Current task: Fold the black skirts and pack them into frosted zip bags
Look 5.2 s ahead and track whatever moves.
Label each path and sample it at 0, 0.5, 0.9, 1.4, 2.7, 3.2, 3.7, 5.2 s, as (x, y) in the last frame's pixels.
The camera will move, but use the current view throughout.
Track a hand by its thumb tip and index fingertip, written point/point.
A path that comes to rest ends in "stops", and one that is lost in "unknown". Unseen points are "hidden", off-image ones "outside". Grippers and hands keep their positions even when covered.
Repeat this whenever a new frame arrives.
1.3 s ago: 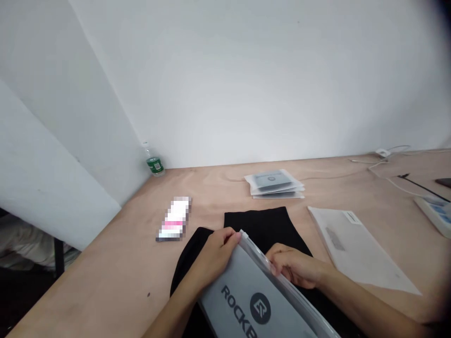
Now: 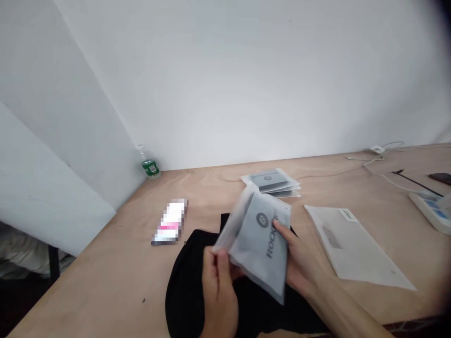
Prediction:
frosted zip bag: (258, 239) (258, 249) (264, 258) (359, 233) (372, 242) stops
black skirt: (261, 242) (257, 250) (259, 260) (233, 246) (256, 267) (249, 271) (245, 273) (254, 268)
left hand: (223, 245)/(226, 254) (239, 247)/(236, 228) (248, 248)/(248, 248) (220, 246)/(221, 233) (250, 279)/(242, 241) (215, 268)/(209, 243) (181, 283)/(170, 277) (223, 216)/(219, 213)
right hand: (276, 221)/(266, 220) (267, 236)/(261, 230) (280, 227)/(270, 231) (379, 213)/(382, 210) (267, 251)/(263, 236) (291, 248)/(288, 234) (302, 252)/(300, 226) (287, 213)/(287, 207)

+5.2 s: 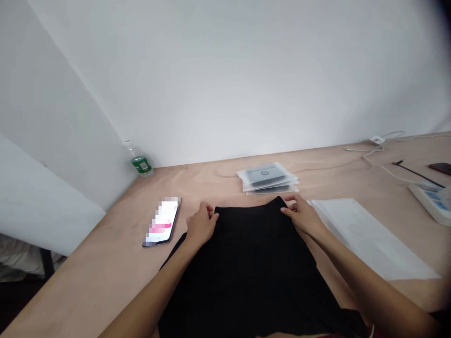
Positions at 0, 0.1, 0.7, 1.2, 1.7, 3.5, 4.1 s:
black skirt: (250, 268) (250, 268) (247, 270) (247, 273) (246, 274) (247, 281) (247, 281)
left hand: (217, 215)/(213, 212) (218, 214)/(215, 212) (197, 254)/(198, 247) unknown
right hand: (284, 209)/(284, 203) (283, 208)/(284, 202) (291, 242)/(289, 233) (341, 297)/(344, 320) (341, 297)/(335, 318) (321, 283)/(306, 260) (256, 219)/(267, 204)

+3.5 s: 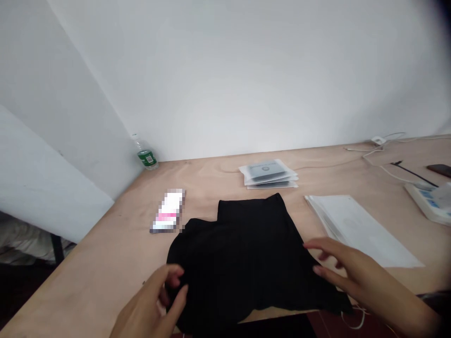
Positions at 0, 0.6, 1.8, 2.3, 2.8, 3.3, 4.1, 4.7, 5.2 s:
frosted zip bag: (266, 170) (266, 170) (266, 170) (261, 264) (258, 294) (230, 270) (255, 236) (250, 265) (350, 207)
black skirt: hidden hidden hidden (258, 266) (254, 297) (229, 274) (259, 239) (254, 267) (229, 226)
left hand: (194, 274)/(190, 262) (242, 223)/(237, 207) (266, 282)/(261, 242) (225, 219)/(228, 205) (244, 227)/(242, 243) (206, 209)/(201, 224) (209, 236)/(211, 235) (241, 255)/(243, 242) (210, 231)/(208, 219)
right hand: (312, 265)/(300, 246) (255, 210)/(266, 197) (274, 175)/(273, 176) (272, 223)/(269, 222) (249, 226)/(257, 239) (263, 243)/(274, 256) (269, 230)/(262, 224) (267, 240)/(259, 239) (364, 201)/(363, 202)

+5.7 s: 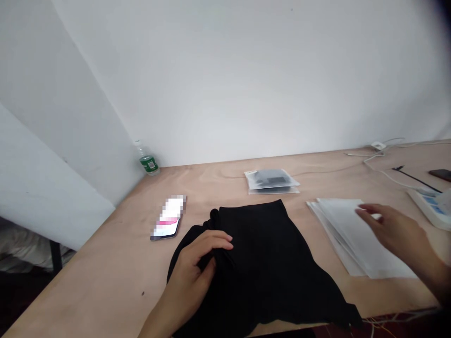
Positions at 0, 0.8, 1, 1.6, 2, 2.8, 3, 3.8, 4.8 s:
black skirt: (224, 249) (255, 254) (254, 263) (254, 266) (245, 264) (251, 268) (252, 268) (251, 265) (248, 267)
left hand: (215, 254)/(232, 249) (227, 255)/(217, 236) (206, 252)/(198, 238) (238, 271)/(237, 248) (191, 265)/(171, 257) (211, 244)/(221, 231) (223, 228)/(231, 225) (220, 219)/(218, 221) (191, 292)/(198, 282)
right hand: (356, 212)/(356, 213) (284, 243)/(276, 234) (293, 240)/(287, 229) (297, 245)/(293, 224) (303, 242)/(302, 218) (299, 234)/(285, 218) (286, 215)/(282, 216) (290, 215)/(291, 212) (325, 266)/(313, 273)

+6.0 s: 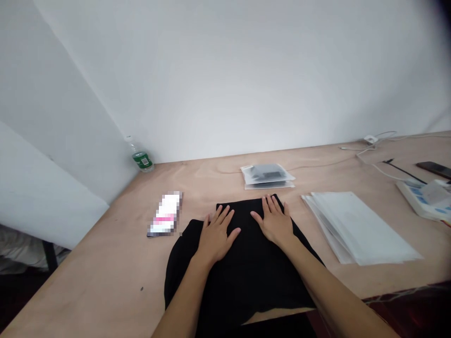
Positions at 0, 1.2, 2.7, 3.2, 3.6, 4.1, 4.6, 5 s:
frosted zip bag with barcode label: (266, 173) (266, 173) (276, 296) (236, 269) (255, 230) (253, 252) (366, 208) (367, 225)
black skirt: hidden hidden (268, 297) (232, 273) (257, 233) (251, 252) (232, 235) (237, 242)
left hand: (238, 229)/(235, 211) (266, 281)/(259, 246) (241, 235)/(237, 252) (195, 225)/(195, 237) (221, 256)/(224, 257) (246, 262)/(244, 245) (216, 241)/(217, 227) (227, 249)/(251, 241)
right hand: (254, 211)/(265, 197) (254, 180)/(255, 180) (249, 230)/(259, 243) (279, 231)/(282, 241) (270, 230)/(265, 222) (275, 246)/(262, 238) (385, 195)/(384, 209) (339, 210)/(343, 202)

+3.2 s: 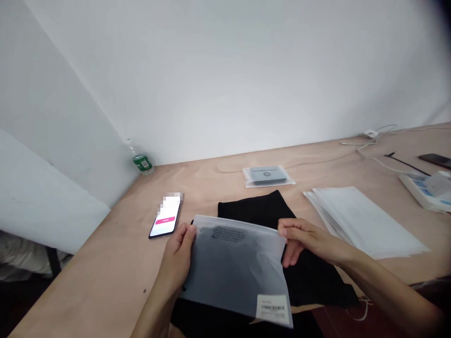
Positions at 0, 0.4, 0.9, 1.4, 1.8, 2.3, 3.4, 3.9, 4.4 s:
frosted zip bag with barcode label: (238, 268) (256, 227) (254, 249) (368, 202) (371, 219) stops
black skirt: (235, 272) (258, 231) (253, 250) (233, 233) (237, 241) (267, 253) (251, 256) stops
left hand: (195, 224)/(196, 237) (222, 255)/(226, 257) (248, 260)/(245, 243) (216, 240)/(217, 225) (228, 248)/(252, 238) (273, 275)/(262, 229) (199, 245)/(204, 235) (225, 221)/(226, 207) (222, 205)/(220, 198)
right hand: (281, 228)/(284, 238) (272, 228)/(266, 219) (276, 242)/(264, 235) (387, 188)/(387, 202) (341, 204)/(344, 196) (278, 241)/(272, 225) (296, 223)/(283, 206) (279, 205)/(278, 193) (280, 199)/(280, 189)

